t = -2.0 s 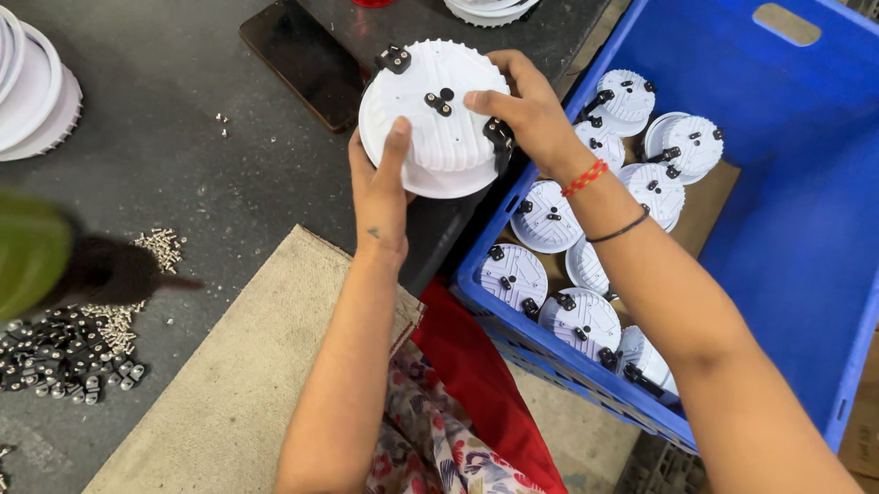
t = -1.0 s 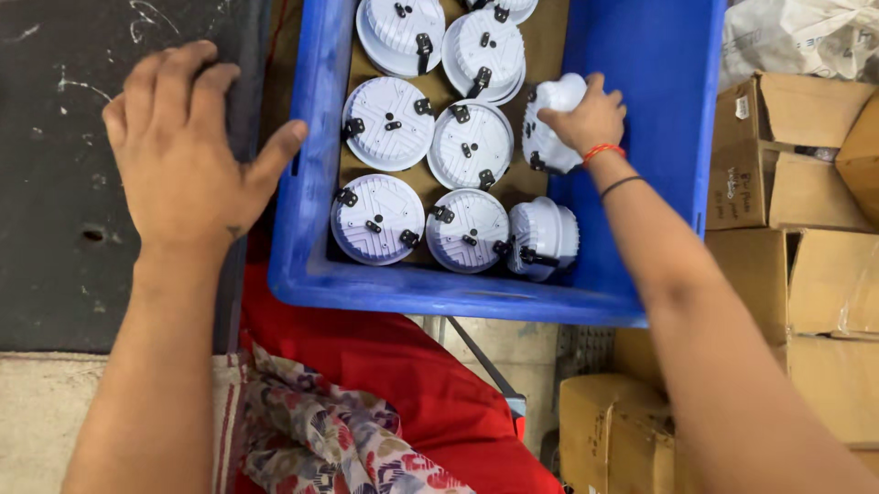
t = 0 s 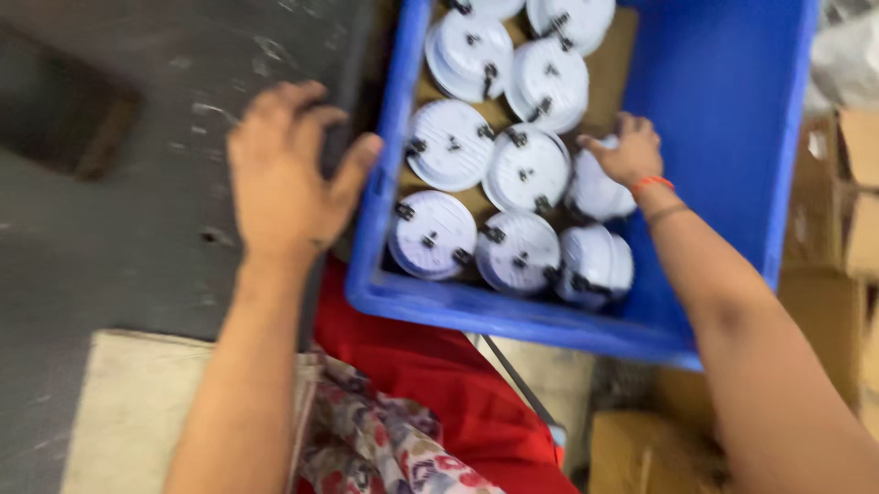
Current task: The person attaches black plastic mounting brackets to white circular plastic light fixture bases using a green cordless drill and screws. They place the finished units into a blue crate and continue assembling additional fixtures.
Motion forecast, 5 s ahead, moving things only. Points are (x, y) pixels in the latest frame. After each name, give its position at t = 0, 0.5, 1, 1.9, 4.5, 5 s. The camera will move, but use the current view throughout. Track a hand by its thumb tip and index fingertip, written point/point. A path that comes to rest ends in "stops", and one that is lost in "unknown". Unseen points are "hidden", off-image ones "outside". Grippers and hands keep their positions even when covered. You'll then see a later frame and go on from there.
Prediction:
white round fixture with black brackets: hidden outside outside (480, 124) hidden hidden
left hand: (373, 145)/(335, 120) outside outside (358, 103)/(377, 72) outside outside
right hand: (576, 131)/(623, 100) outside outside (558, 94)/(519, 38) unknown

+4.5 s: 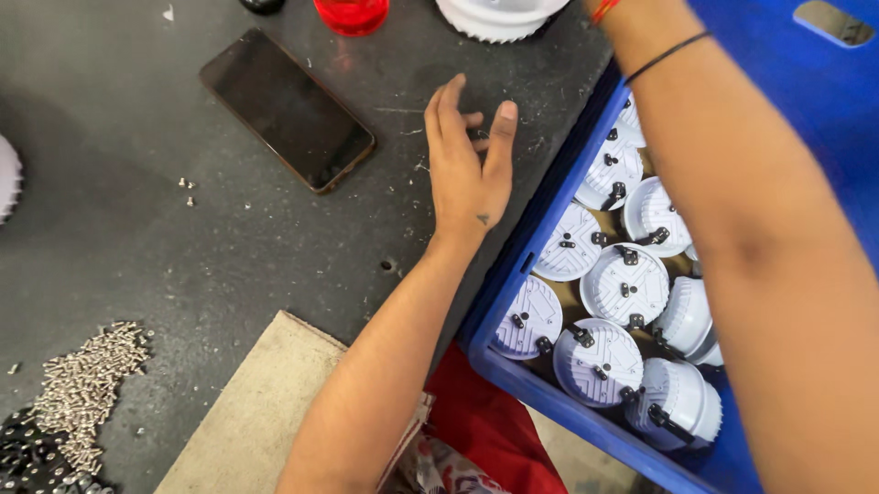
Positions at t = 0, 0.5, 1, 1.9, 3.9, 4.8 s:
white round fixture with black brackets: (500, 14) outside (494, 2) (683, 129) (812, 220) (812, 220)
left hand: (511, 106)/(461, 72) outside outside (618, 82)/(591, 36) (556, 165)/(534, 88) outside

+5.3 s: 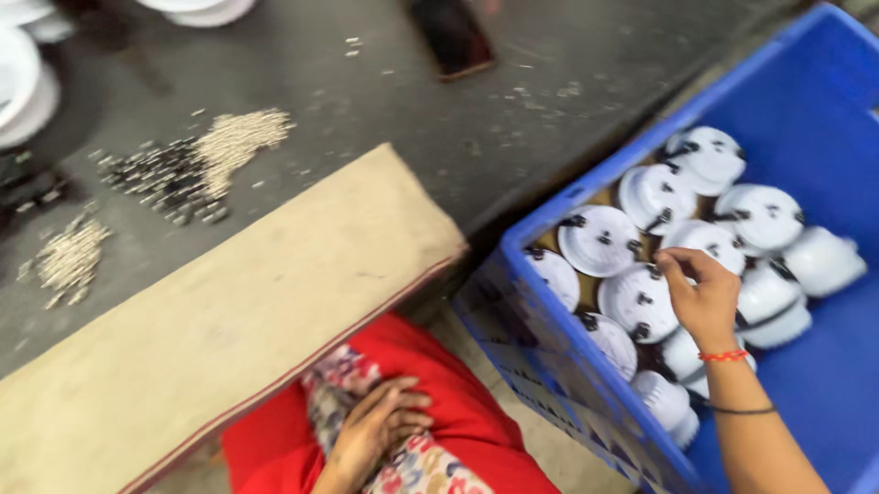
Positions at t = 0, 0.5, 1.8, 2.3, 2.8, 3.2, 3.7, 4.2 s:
left hand: (392, 389)/(416, 377) (393, 348)/(419, 342) (347, 409)/(357, 386) outside outside (24, 384)/outside (108, 343)/(37, 361) (139, 318)/(91, 319)
right hand: (661, 256)/(662, 251) (381, 226)/(380, 218) (336, 204)/(339, 193) (350, 192)/(350, 181) (348, 200)/(348, 190) (345, 202)/(345, 191) (342, 201)/(341, 190) (336, 201)/(336, 191)

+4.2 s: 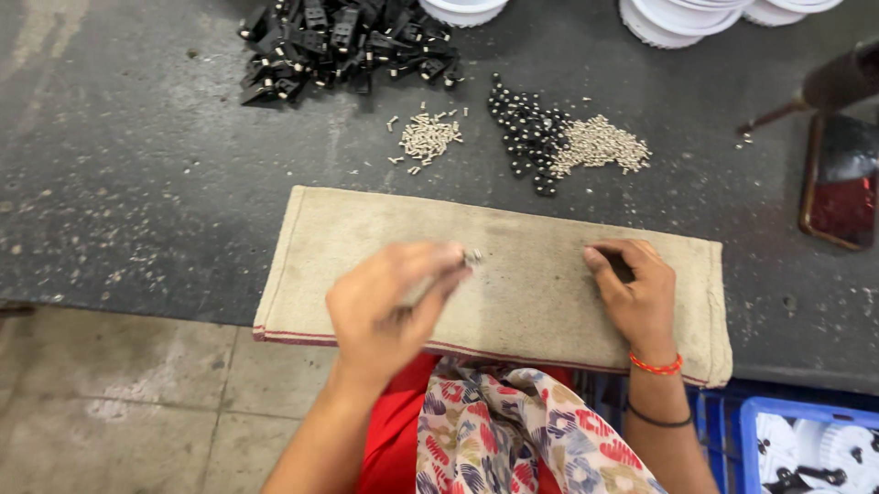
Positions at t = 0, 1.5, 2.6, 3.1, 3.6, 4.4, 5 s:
small black plastic clip: (471, 257) (546, 183) (540, 180) (548, 195) (539, 182) (537, 195) (530, 197)
left hand: (468, 266)/(455, 249) (534, 187)/(545, 176) (537, 189)/(537, 193) (543, 207)/(544, 188) (531, 198)/(531, 190) (527, 208)/(528, 205) (524, 208)/(510, 212)
right hand: (590, 251)/(594, 243) (556, 200)/(553, 183) (546, 202)/(551, 185) (544, 210)/(555, 203) (601, 175)/(614, 169) (539, 210)/(547, 200) (533, 216)/(541, 204)

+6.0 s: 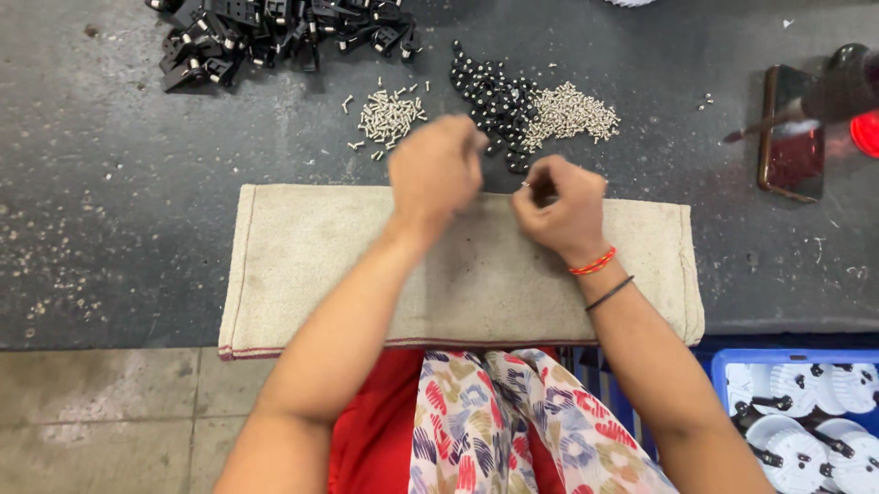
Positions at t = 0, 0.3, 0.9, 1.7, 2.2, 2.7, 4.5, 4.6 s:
small black plastic clip: hidden hidden (519, 167) (520, 169) (820, 230) hidden hidden hidden
white round fixture base: hidden hidden hidden hidden hidden hidden (383, 246) (404, 248)
green electric screwdriver: (845, 89) (845, 89) (845, 89) (845, 89) (845, 89) (845, 89) hidden (754, 116)
left hand: (485, 139)/(477, 145) (492, 140)/(495, 150) (502, 162)/(513, 170) (501, 163)/(513, 167) (485, 176)/(492, 179) (477, 112)/(469, 94) (347, 241)/(331, 167) (382, 277)/(368, 187)
right hand: (531, 179)/(539, 178) (581, 131)/(574, 128) (537, 176)/(530, 164) (540, 172)/(535, 162) (841, 230)/(831, 229) (694, 220)/(684, 219) (612, 12)/(616, 3) (586, 37)/(600, 20)

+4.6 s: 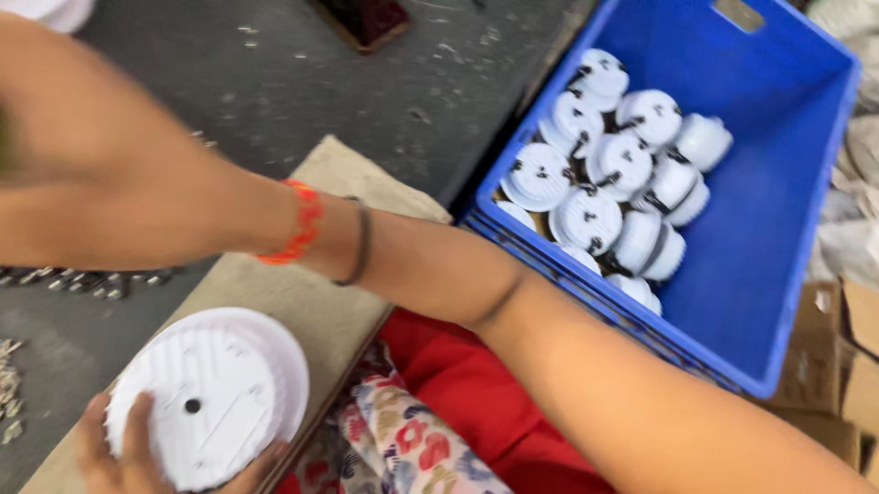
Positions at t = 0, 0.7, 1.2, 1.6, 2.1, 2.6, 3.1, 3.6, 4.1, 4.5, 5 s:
white round fixture base: (206, 399) (208, 367) (208, 355) (220, 351) stops
green electric screwdriver: (6, 137) (186, 109) (158, 124) (154, 117) (162, 116) (189, 99) (266, 99) (229, 113) (200, 121) (191, 132) (171, 124)
small black plastic clip: hidden hidden hidden hidden hidden hidden (113, 260) (216, 321) (221, 318) stops
left hand: (238, 425)/(110, 399) (322, 359)/(182, 353) (317, 371)/(190, 342) (306, 380)/(205, 331) (215, 353)/(158, 307) (125, 247)/(119, 253) (123, 264)/(110, 261) (220, 334)/(201, 325) (225, 344)/(218, 330) (220, 340)/(221, 325) (221, 338)/(208, 324)
right hand: outside (145, 234)/(139, 187) (123, 234)/(110, 193) (111, 216)/(110, 177) (114, 237)/(119, 194) (136, 188)/(140, 147) (212, 170)/(219, 129) (171, 188)/(179, 142) (134, 201)/(148, 162) (121, 215)/(129, 172) (117, 214)/(116, 171)

